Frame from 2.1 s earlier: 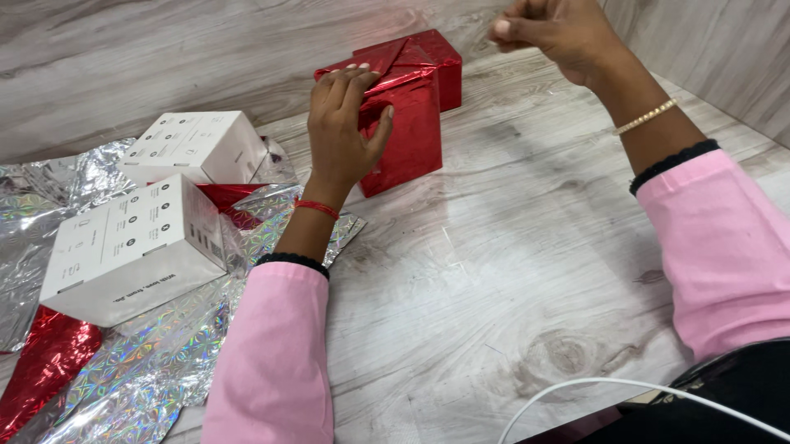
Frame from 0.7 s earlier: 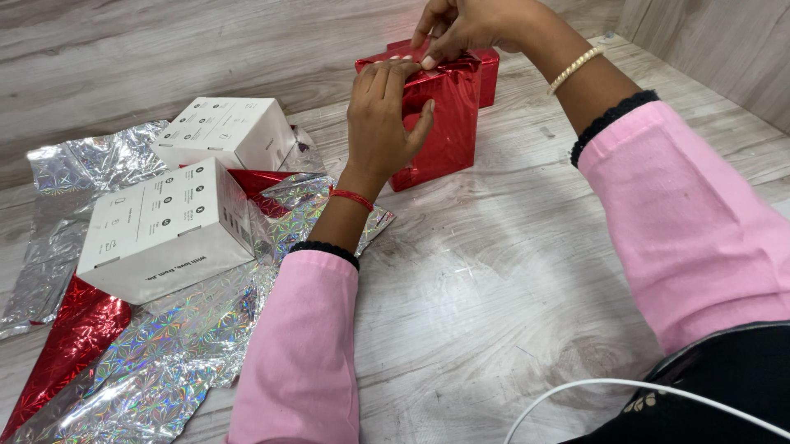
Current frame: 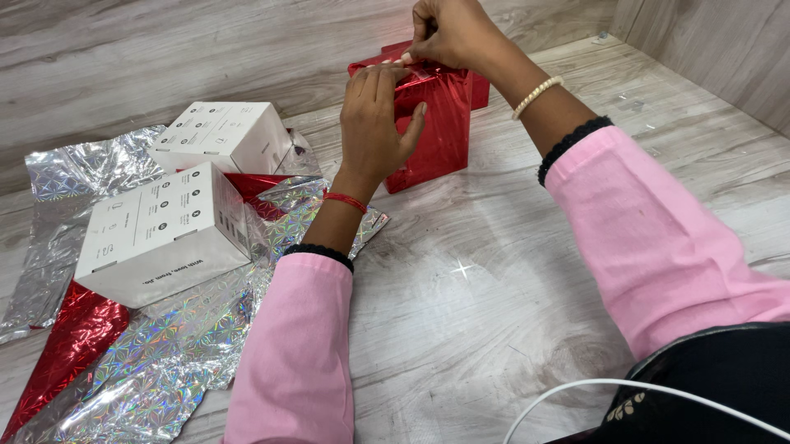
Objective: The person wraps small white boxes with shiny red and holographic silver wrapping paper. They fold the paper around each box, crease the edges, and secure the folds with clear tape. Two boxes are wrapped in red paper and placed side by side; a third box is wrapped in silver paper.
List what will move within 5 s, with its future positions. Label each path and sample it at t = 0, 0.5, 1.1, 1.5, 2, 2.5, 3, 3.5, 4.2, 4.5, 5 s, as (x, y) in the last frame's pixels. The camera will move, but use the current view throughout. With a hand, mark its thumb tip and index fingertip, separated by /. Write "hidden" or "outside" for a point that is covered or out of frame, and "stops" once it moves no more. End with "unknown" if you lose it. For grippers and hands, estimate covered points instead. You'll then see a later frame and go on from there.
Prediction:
red wrapped box: (428, 125) (429, 127) (408, 114) (413, 111) (401, 133) (411, 131) (408, 131) (343, 133) (347, 89) stops
red wrapped box: (476, 86) (476, 86) (476, 86) (476, 86) (476, 86) (476, 86) (476, 86) (476, 86) (476, 86) (428, 46) (435, 56)
left hand: (423, 103)/(405, 72) (422, 104)/(400, 71) (416, 159)/(341, 110) (415, 183)/(365, 121) (348, 151)/(336, 139) (345, 134)/(334, 129) (398, 154)/(349, 140) (353, 167)/(292, 163) (341, 125)/(297, 121) (345, 130)/(300, 124) (350, 123)/(302, 122)
right hand: (406, 56)/(427, 48) (414, 76)/(445, 64) (440, 161)/(460, 76) (441, 175)/(445, 103) (437, 152)/(456, 97) (504, 85)/(506, 72) (438, 175)/(450, 101) (392, 166)/(403, 134) (404, 123)/(400, 99) (427, 100)/(449, 71) (439, 89)/(501, 41)

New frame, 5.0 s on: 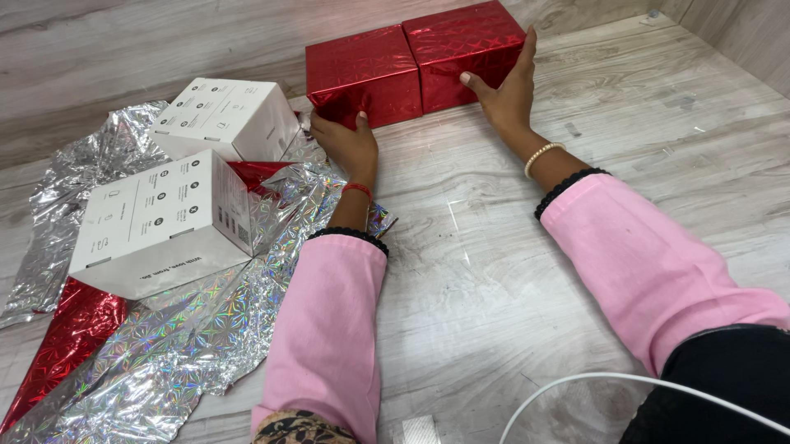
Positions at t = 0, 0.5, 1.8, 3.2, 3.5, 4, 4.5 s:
red wrapped box: (363, 78) (334, 125) stops
red wrapped box: (464, 53) (452, 113) stops
white cardboard box: (163, 223) (163, 223) (163, 223) (426, 166) (463, 127) (475, 160) (458, 163)
red and holographic silver wrapping sheet: (179, 323) (179, 323) (196, 336) (398, 275) (437, 261) (484, 270) (468, 247)
left hand: (363, 114)/(312, 111) (383, 150)/(341, 120) (376, 224)/(369, 215) (384, 289)/(401, 241) (448, 266)/(426, 219) (467, 270)/(437, 222) (389, 211)/(379, 177)
right hand: (462, 79)/(536, 26) (456, 99)/(531, 63) (376, 174)/(385, 172) (429, 193)/(386, 103) (456, 158)/(425, 47) (468, 187)/(435, 88) (454, 187)/(424, 106)

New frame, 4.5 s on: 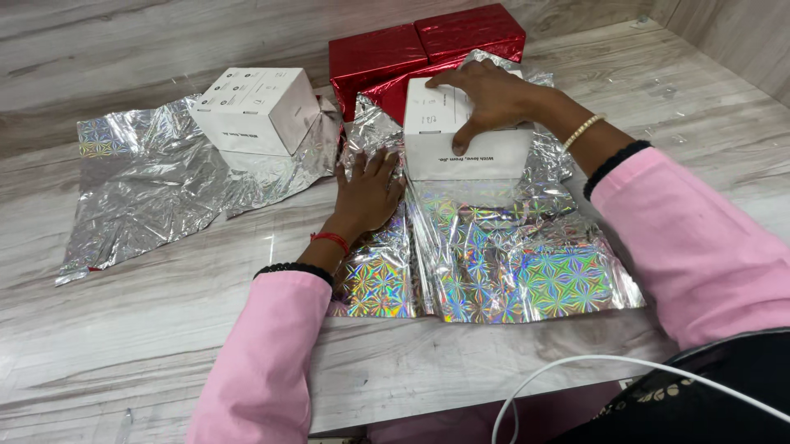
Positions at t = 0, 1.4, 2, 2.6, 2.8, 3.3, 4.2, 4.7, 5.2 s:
white cardboard box: (467, 128) (443, 116) (420, 80) stops
red and holographic silver wrapping sheet: (475, 216) (473, 207) (454, 211) (429, 117) (433, 110) (451, 115) (453, 125) (453, 125) (451, 133)
left hand: (402, 184)/(393, 154) (402, 178)/(389, 151) (324, 280)/(355, 242) (319, 135)/(322, 128) (333, 117)/(319, 94) (436, 138)/(423, 98) (362, 133)/(363, 151) (343, 137)/(343, 148) (327, 142)/(325, 146)
right hand: (462, 156)/(435, 85) (466, 141)/(456, 70) (604, 246)/(534, 203) (559, 80)/(556, 87) (549, 75)/(549, 82) (572, 53)/(544, 73) (553, 95)/(543, 115) (560, 93)/(549, 111) (564, 96)/(553, 107)

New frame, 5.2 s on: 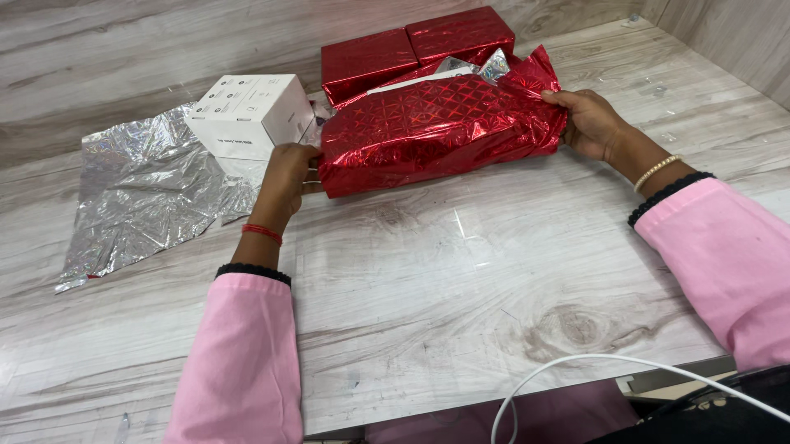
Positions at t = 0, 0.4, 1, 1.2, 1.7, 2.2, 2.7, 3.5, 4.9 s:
red and holographic silver wrapping sheet: (438, 130) (455, 122) (449, 120) (449, 121) (451, 120) (452, 115) (447, 119) (445, 119) (438, 125)
left hand: (317, 140)/(315, 145) (459, 132)/(443, 94) (457, 135)/(439, 98) (458, 134)/(440, 97) (445, 121)/(434, 104) (440, 119)/(429, 99) (402, 100)/(389, 88) (370, 74)/(369, 67) (298, 97)/(298, 103)
right hand: (548, 91)/(538, 102) (564, 38)/(554, 67) (444, 70)/(431, 51) (422, 61)/(424, 51) (388, 29)/(403, 31) (393, 23)/(407, 25) (401, 76)/(414, 75) (412, 88)/(418, 86) (413, 80)/(423, 78)

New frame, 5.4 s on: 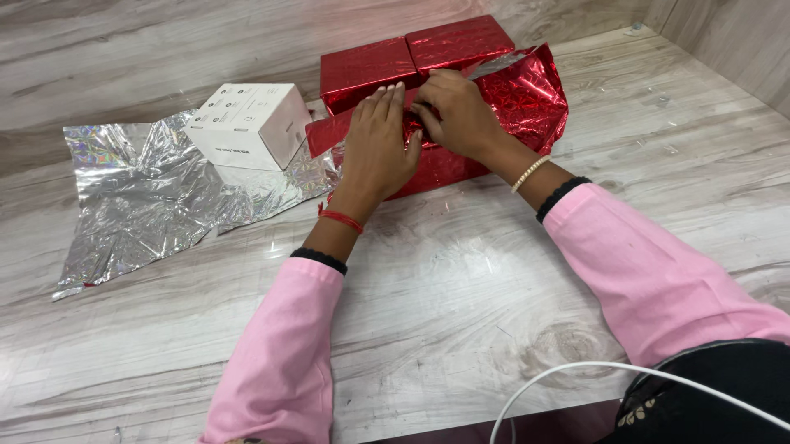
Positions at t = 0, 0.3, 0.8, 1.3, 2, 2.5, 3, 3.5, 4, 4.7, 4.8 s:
left hand: (419, 133)/(399, 86) (427, 157)/(401, 116) (429, 155)/(402, 114) (427, 154)/(401, 114) (424, 154)/(399, 112) (426, 154)/(398, 110) (433, 157)/(409, 114) (284, 162)/(288, 160) (343, 169)/(344, 153) (326, 153)/(335, 143) (335, 157)/(332, 143)
right hand: (416, 109)/(426, 106) (414, 117)/(425, 113) (512, 73)/(510, 44) (552, 45)/(555, 52) (549, 163)/(550, 151) (555, 66)/(564, 44) (451, 133)/(448, 92) (436, 159)/(437, 108) stops

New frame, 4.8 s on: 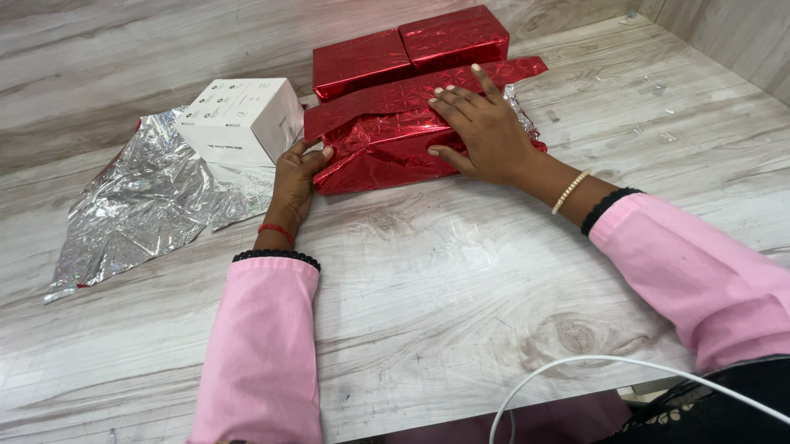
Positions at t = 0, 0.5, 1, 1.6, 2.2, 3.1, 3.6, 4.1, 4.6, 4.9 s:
left hand: (328, 151)/(325, 136) (424, 139)/(395, 97) (439, 146)/(410, 107) (439, 145)/(410, 108) (439, 144)/(409, 107) (439, 147)/(409, 108) (439, 149)/(407, 108) (439, 148)/(407, 109) (432, 155)/(406, 109) (437, 151)/(400, 102)
right hand: (429, 151)/(434, 100) (428, 153)/(429, 103) (556, 44)/(550, 51) (523, 80)/(519, 86) (551, 43)/(542, 69) (513, 77)/(519, 76) (526, 76)/(532, 78) (482, 89)/(476, 56) (423, 157)/(429, 103) (429, 147)/(429, 106)

